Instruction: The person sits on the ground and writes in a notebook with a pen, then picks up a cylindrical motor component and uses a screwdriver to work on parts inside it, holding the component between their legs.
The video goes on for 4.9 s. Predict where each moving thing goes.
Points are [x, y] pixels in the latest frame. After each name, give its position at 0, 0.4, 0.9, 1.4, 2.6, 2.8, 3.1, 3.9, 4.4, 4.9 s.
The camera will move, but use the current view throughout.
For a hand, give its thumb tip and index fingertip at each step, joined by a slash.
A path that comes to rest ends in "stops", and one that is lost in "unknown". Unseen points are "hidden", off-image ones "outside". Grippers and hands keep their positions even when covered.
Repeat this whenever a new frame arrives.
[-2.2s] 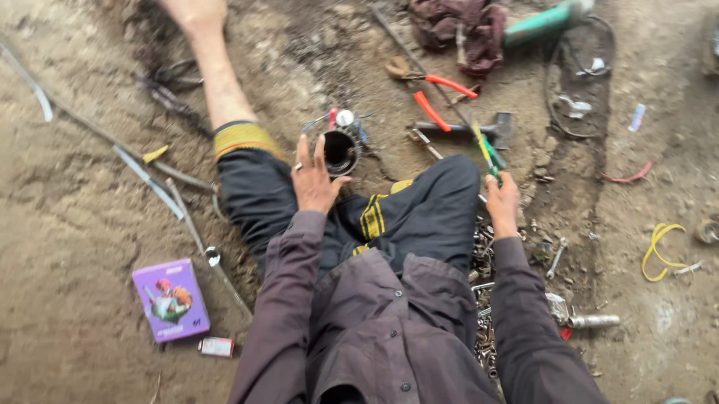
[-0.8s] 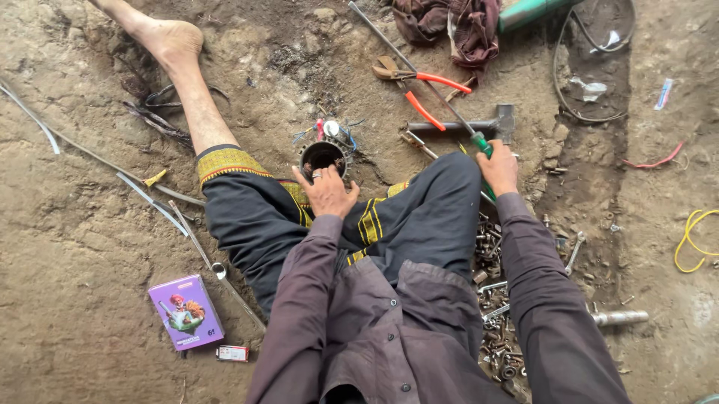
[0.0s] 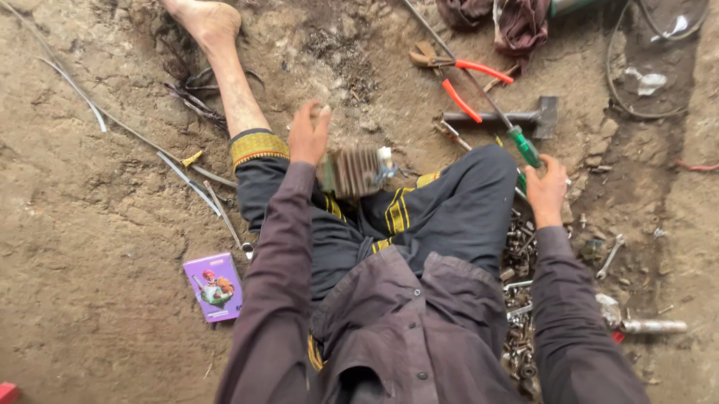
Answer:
cylindrical motor housing with wires: [354, 171] [351, 172] [344, 143] [349, 151] stops
yellow-shafted screwdriver with green handle: [518, 176] [518, 176] hidden hidden [367, 196] [361, 199] [364, 200] [373, 189] [390, 193] [476, 255]
left hand: [335, 113]/[320, 96] [369, 195]/[359, 146] [333, 128]/[319, 125] [330, 144]/[296, 139] [344, 169]/[331, 149] [345, 170]/[334, 150] [344, 169]/[333, 150] [348, 169]/[346, 162] [347, 169]/[340, 160] [347, 169]/[336, 158]
right hand: [524, 160]/[541, 145] [513, 183]/[523, 166] [528, 151]/[551, 133] [534, 172]/[551, 162] [392, 210]/[390, 193] [384, 217]/[385, 200] [385, 219]/[387, 202] [399, 221]/[400, 197] [407, 219]/[409, 201] [422, 230]/[423, 212]

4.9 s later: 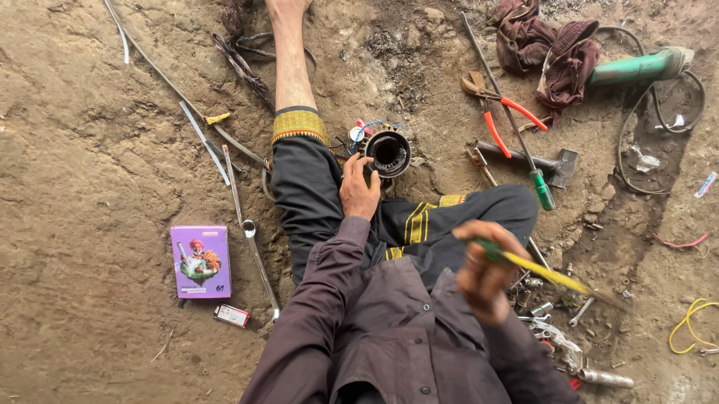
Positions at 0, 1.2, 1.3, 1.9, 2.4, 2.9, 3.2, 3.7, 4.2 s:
cylindrical motor housing with wires: [385, 153] [384, 144] [384, 144] [385, 144] [386, 148] [384, 139] [385, 142] [389, 141] [403, 143]
yellow-shafted screwdriver with green handle: [545, 274] [353, 252] [416, 250] [419, 194] [402, 170] [395, 175] [425, 190] [433, 191] [447, 200]
left hand: [376, 173]/[368, 159] [388, 164]/[385, 156] [388, 164]/[385, 156] [378, 160]/[375, 153] [379, 163]/[376, 157] [390, 171]/[377, 138] [398, 166]/[385, 154] [393, 167]/[404, 151] [387, 231]/[383, 211]
right hand: [474, 243]/[477, 227] [381, 271]/[377, 255] [413, 259]/[422, 244] [422, 216]/[429, 211] [407, 204]/[411, 195] [370, 187]/[371, 185] [432, 213]/[437, 208] [441, 218]/[444, 211] [450, 229]/[454, 225]

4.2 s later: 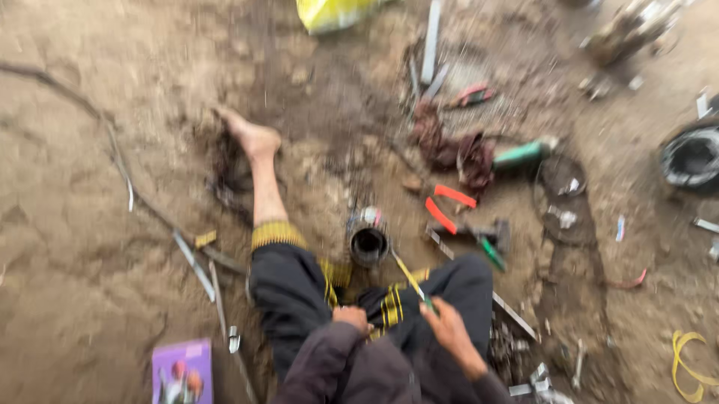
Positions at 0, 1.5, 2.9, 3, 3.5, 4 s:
yellow-shafted screwdriver with green handle: [412, 281] [412, 284] [404, 297] [402, 297] [394, 284] [390, 286]
left hand: [368, 324]/[362, 306] [361, 230]/[346, 212] [350, 252]/[337, 239] [345, 247]/[327, 229] [360, 264]/[358, 257] [349, 260]/[349, 259]
right hand: [421, 306]/[425, 303] [422, 303]/[427, 298] [419, 320]/[422, 311] [418, 319]/[422, 307] [407, 302]/[404, 289] [401, 306]/[402, 293]

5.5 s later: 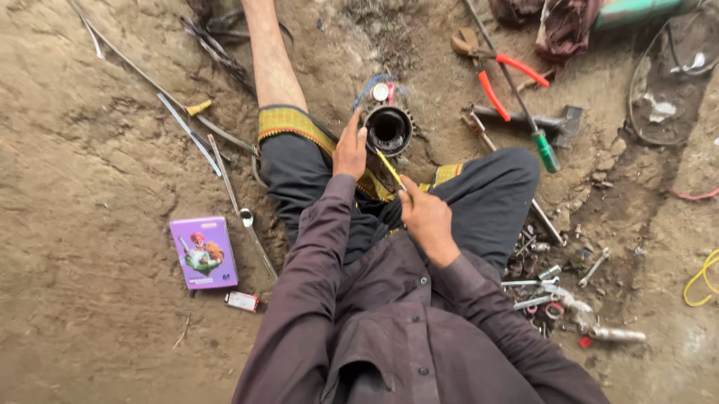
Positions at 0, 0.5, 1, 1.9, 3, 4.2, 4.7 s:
yellow-shafted screwdriver with green handle: [393, 173] [422, 176] [380, 214] hidden [375, 182] hidden [388, 209]
left hand: [363, 129]/[356, 109] [363, 129]/[357, 107] [289, 33]/[280, 3] outside [289, 38]/outside [287, 10]/outside [280, 35]/[279, 17]
right hand: [401, 193]/[403, 176] [430, 198]/[431, 182] [398, 208]/[377, 195] [391, 196]/[385, 184] [400, 202]/[394, 186] [394, 210]/[384, 199] [397, 207]/[397, 203]

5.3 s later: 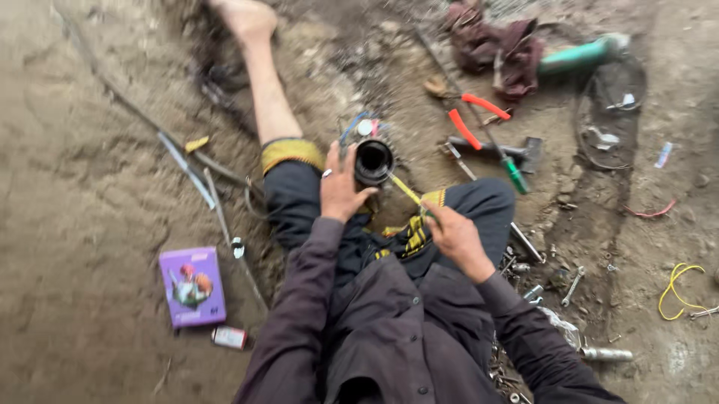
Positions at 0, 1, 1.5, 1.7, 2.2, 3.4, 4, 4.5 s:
cylindrical motor housing with wires: [372, 159] [378, 166] [380, 170] [379, 168] [378, 166] [380, 167] [380, 172] [382, 179]
yellow-shafted screwdriver with green handle: [410, 194] [410, 202] [405, 196] [404, 197] [412, 189] [395, 206] [394, 209] [392, 217]
left hand: [376, 192]/[351, 145] [385, 190]/[363, 140] [386, 193]/[366, 141] [386, 192]/[365, 140] [376, 196]/[372, 136] [384, 193]/[366, 142] [387, 196]/[365, 145] [384, 201]/[369, 151]
right hand: [425, 220]/[425, 202] [423, 227]/[420, 207] [416, 222]/[413, 203] [412, 219]/[409, 202] [430, 203]/[421, 192] [410, 229]/[407, 215] [401, 233]/[401, 219] [398, 240]/[399, 224]

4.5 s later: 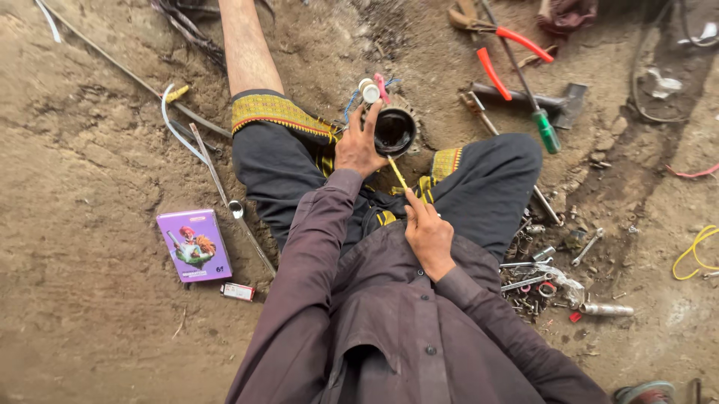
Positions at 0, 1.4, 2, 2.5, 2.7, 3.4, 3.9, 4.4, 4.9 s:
cylindrical motor housing with wires: [391, 128] [396, 131] [395, 131] [398, 132] [397, 131] [396, 130] [396, 129] [390, 122] [389, 109]
yellow-shafted screwdriver with green handle: [401, 181] [413, 179] [402, 176] [396, 179] [400, 176] [425, 183] [401, 160] [408, 152] [416, 159]
left hand: [393, 157]/[376, 100] [398, 107]/[396, 98] [397, 107]/[397, 98] [396, 106]/[394, 99] [397, 105]/[396, 97] [393, 104]/[395, 98] [388, 104]/[398, 96] [398, 148]/[366, 140] [378, 120]/[347, 98]
right hand: [406, 206]/[408, 189] [421, 201]/[421, 185] [411, 200]/[411, 183] [396, 210]/[402, 184] [399, 213]/[403, 183] [424, 195]/[421, 191] [383, 161]/[394, 154] [419, 159]/[415, 144] [422, 181]/[428, 165]

